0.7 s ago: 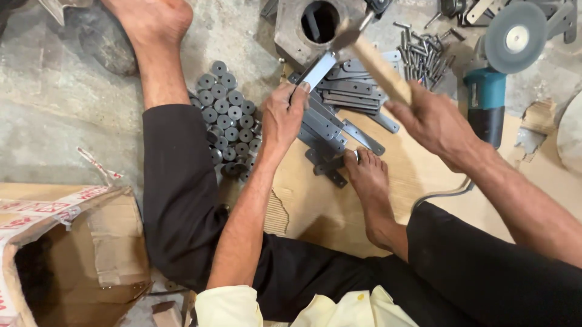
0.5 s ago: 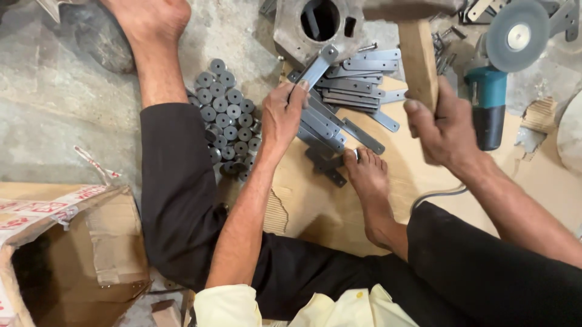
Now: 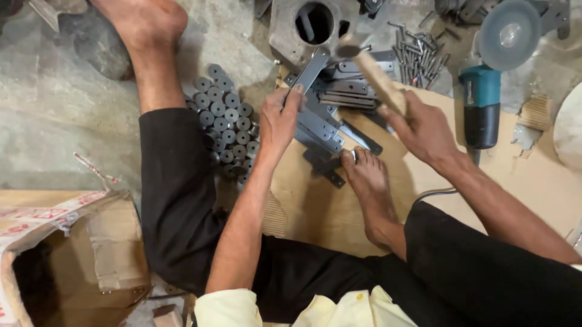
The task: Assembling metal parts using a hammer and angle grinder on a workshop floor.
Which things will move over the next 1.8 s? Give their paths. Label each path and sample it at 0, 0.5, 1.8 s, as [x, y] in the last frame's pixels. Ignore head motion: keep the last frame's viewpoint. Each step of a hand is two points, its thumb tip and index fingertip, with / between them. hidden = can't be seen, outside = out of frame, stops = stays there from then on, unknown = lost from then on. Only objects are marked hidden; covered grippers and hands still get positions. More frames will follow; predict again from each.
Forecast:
wooden-handled hammer: [373, 73] [421, 143] [428, 137]
grey metal hinge assembly: [308, 74] [329, 98] [357, 131]
left hand: [298, 88]/[302, 103] [312, 111]/[326, 128] [357, 165]/[352, 152]
right hand: [384, 117]/[395, 103] [422, 152]/[434, 133] [370, 96]/[354, 108]

